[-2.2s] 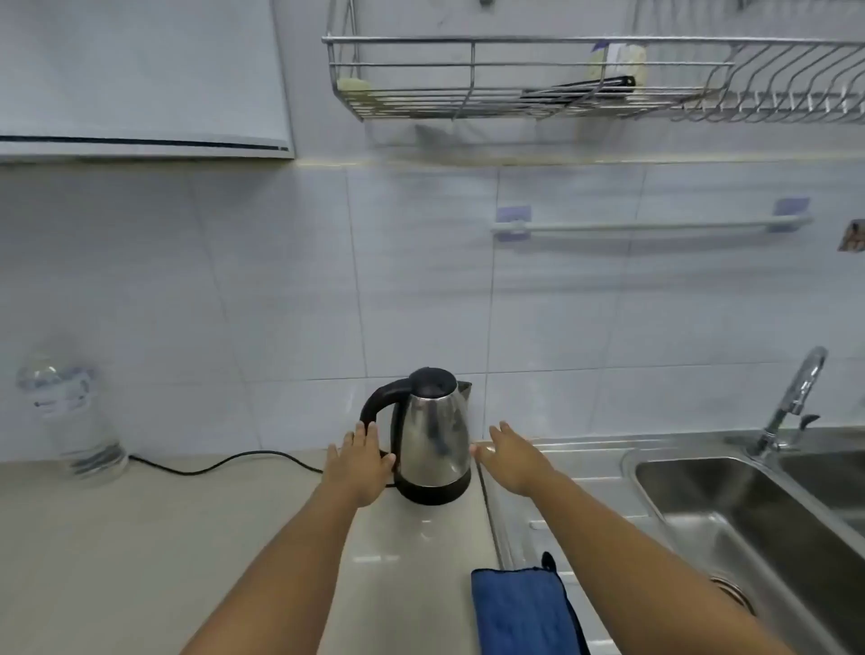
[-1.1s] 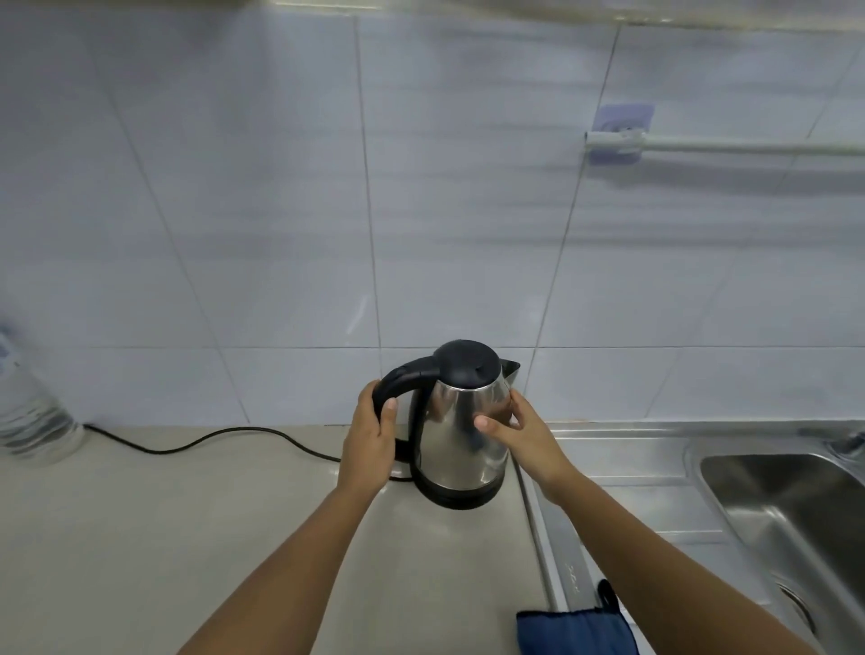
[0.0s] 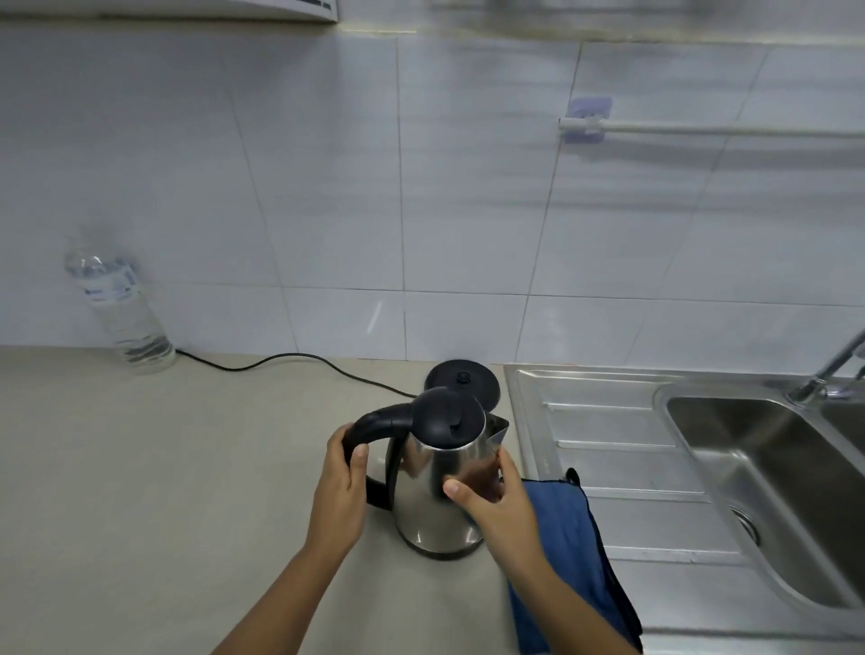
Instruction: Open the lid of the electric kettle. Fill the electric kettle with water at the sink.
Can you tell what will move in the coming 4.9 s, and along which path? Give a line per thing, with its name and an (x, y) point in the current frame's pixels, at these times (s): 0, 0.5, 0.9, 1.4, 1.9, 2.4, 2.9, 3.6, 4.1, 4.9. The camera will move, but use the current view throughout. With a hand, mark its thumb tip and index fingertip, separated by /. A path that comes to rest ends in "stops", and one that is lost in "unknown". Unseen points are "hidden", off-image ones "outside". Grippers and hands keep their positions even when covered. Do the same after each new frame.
steel electric kettle with black lid: (441, 473) (443, 482) (446, 486) (446, 490) (446, 489) (444, 488) (443, 486) (442, 481) (441, 470) (596, 446)
left hand: (358, 442)/(361, 423) (365, 432)/(355, 403) (473, 420)/(448, 378) (456, 408)/(468, 387) (487, 429)/(469, 390) (404, 390)/(390, 341) (351, 422)/(313, 369) (378, 446)/(367, 431) (380, 424)/(370, 414) (546, 384)/(530, 376)
right hand: (444, 489)/(475, 444) (444, 504)/(484, 448) (442, 504)/(494, 438) (442, 502)/(485, 443) (444, 502)/(489, 440) (447, 501)/(490, 442) (446, 508)/(491, 443) (445, 502)/(487, 444) (443, 485)/(478, 436) (620, 461)/(640, 447)

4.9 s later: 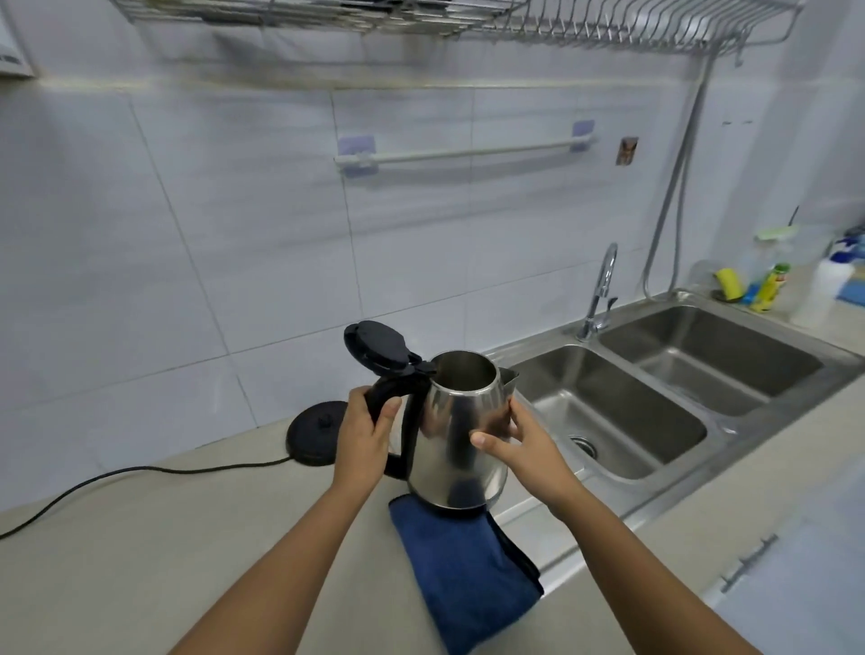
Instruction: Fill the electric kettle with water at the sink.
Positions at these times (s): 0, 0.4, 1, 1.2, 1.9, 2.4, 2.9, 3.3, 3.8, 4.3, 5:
steel electric kettle with black lid: (457, 434) (574, 388) (618, 363) (610, 359) (603, 346) (597, 350) (593, 359) stops
chrome faucet lever: (610, 305) (610, 305) (610, 305) (610, 305) (613, 302) (614, 313) (629, 304) stops
left hand: (395, 396)/(380, 395) (525, 353)/(511, 356) (573, 336)/(563, 343) (572, 330)/(560, 337) (569, 313)/(553, 327) (561, 317)/(547, 329) (554, 325)/(542, 336) (555, 323)/(543, 336) (558, 320)/(542, 335) (555, 325)/(545, 334) (554, 328)/(547, 334)
right hand: (475, 439)/(487, 419) (587, 389)/(599, 361) (633, 356)/(624, 347) (625, 358)/(620, 347) (612, 305)/(614, 290) (617, 320)/(614, 300) (640, 329)/(626, 335) (597, 361)/(619, 338) (596, 361)/(615, 339) stops

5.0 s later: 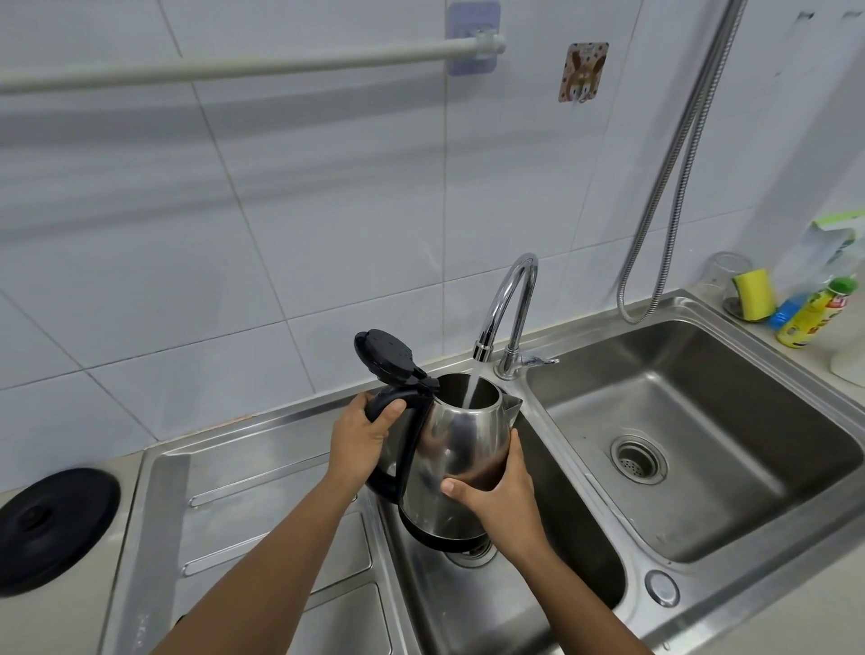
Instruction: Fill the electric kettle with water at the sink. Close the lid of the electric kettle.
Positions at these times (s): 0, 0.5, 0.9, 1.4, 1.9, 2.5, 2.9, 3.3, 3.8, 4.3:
steel electric kettle with black lid: (456, 461) (454, 462) (453, 462) (453, 464) (453, 464) (454, 452) (453, 452) (450, 452) (446, 450) (432, 479)
chrome faucet lever: (543, 361) (543, 361) (543, 361) (543, 361) (543, 361) (543, 361) (541, 361) (539, 352) (540, 336) (540, 336)
left hand: (400, 398)/(390, 406) (399, 399)/(389, 408) (400, 400)/(388, 409) (400, 402)/(388, 412) (400, 404)/(388, 413) (395, 395)/(386, 406) (395, 393)/(386, 402) (393, 396)/(386, 401) (387, 395)/(379, 401) (358, 417)/(350, 429)
right hand: (437, 489)/(504, 424) (437, 489)/(503, 424) (436, 490)/(502, 425) (436, 491)/(501, 428) (437, 493)/(500, 427) (515, 422)/(520, 407) (533, 399)/(554, 360) (537, 380)/(551, 337) (519, 374)/(529, 362) (427, 522)/(472, 427)

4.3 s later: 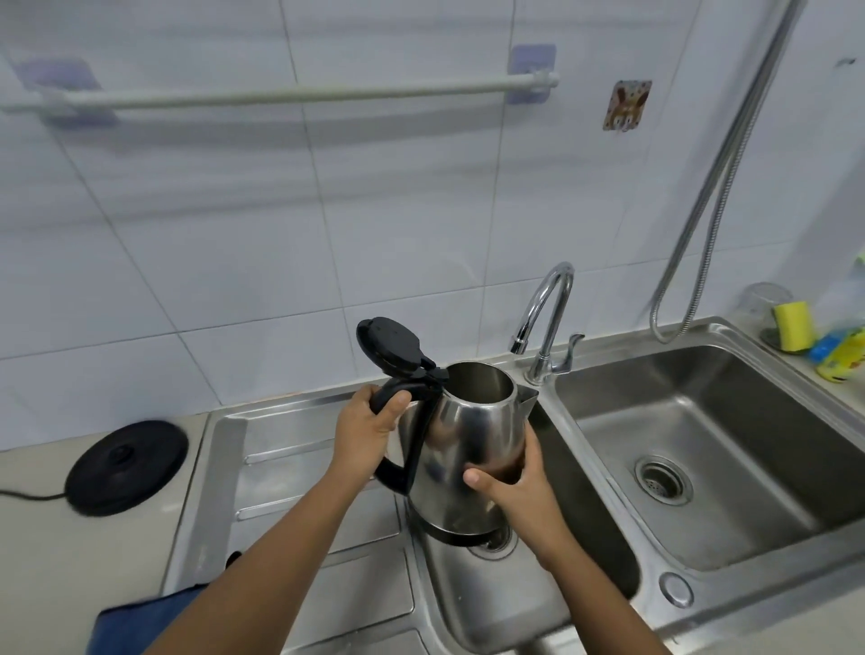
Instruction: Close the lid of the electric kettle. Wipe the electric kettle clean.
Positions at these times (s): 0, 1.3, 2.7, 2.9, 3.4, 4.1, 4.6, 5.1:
steel electric kettle with black lid: (465, 451) outside outside outside outside outside outside outside
left hand: (404, 390)/(396, 402) outside outside outside outside outside outside outside
right hand: (459, 483)/(503, 413) outside outside outside outside outside outside outside/(147, 594)

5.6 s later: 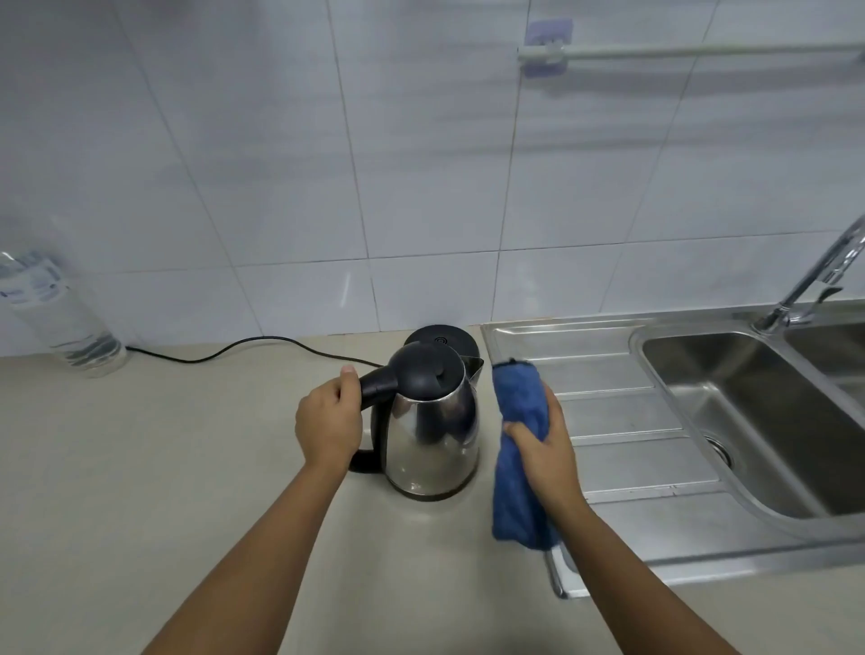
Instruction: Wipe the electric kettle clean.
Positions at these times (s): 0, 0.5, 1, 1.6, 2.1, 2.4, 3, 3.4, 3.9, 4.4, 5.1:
blue cloth with black trim: (522, 455) (474, 467) (449, 467) (466, 456) (519, 458) (508, 462) (498, 462) (485, 396) (507, 459) (484, 459) (468, 452)
left hand: (341, 367)/(352, 410) (339, 365)/(340, 410) (343, 366)/(346, 411) (346, 366)/(347, 409) (345, 371)/(349, 402) (352, 374)/(351, 401) (336, 344)/(347, 380) (382, 379)/(331, 375) (399, 379)/(373, 350) (407, 369)/(398, 333) (409, 372)/(405, 343)
right hand: (505, 420)/(529, 378) (466, 442)/(471, 437) (431, 493)/(410, 436) (443, 490)/(399, 457) (509, 426)/(508, 392) (457, 455)/(486, 407) (485, 391)/(486, 396) (448, 339)/(439, 357) (478, 381)/(475, 409) (469, 392)/(462, 408) (463, 382)/(467, 383)

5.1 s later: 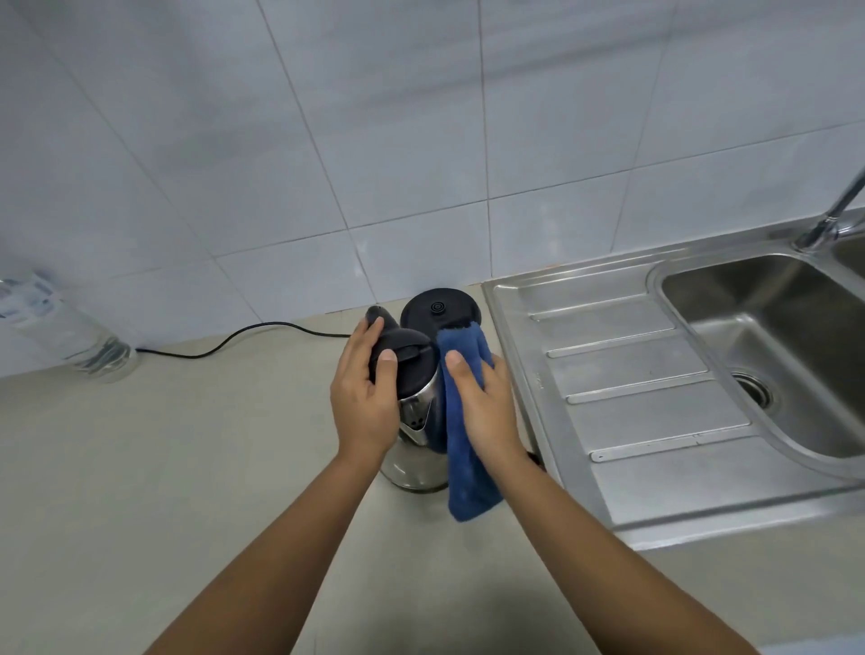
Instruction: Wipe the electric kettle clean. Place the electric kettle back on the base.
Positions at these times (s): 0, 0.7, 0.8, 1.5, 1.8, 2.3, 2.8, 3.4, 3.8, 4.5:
steel electric kettle with black lid: (416, 412) (414, 413) (418, 408) (436, 415) (429, 407) (423, 400) (420, 291) (423, 271) (424, 271) (426, 278)
blue cloth with black trim: (466, 423) (458, 479) (469, 456) (593, 462) (575, 455) stops
left hand: (384, 351)/(380, 320) (378, 353)/(379, 324) (384, 348)/(381, 321) (411, 353)/(392, 326) (336, 338)/(334, 321) (320, 327)/(355, 339) (312, 246)/(344, 248) (335, 246)/(355, 248) (337, 250)/(360, 251) (338, 259)/(358, 267)
right hand: (447, 354)/(453, 354) (457, 420)/(485, 400) (471, 390)/(479, 382) (504, 435)/(527, 400) (441, 479)/(502, 405) (415, 446)/(466, 379) (435, 317)/(449, 268) (445, 281)/(445, 260) (449, 279)/(443, 248) (449, 284)/(450, 265)

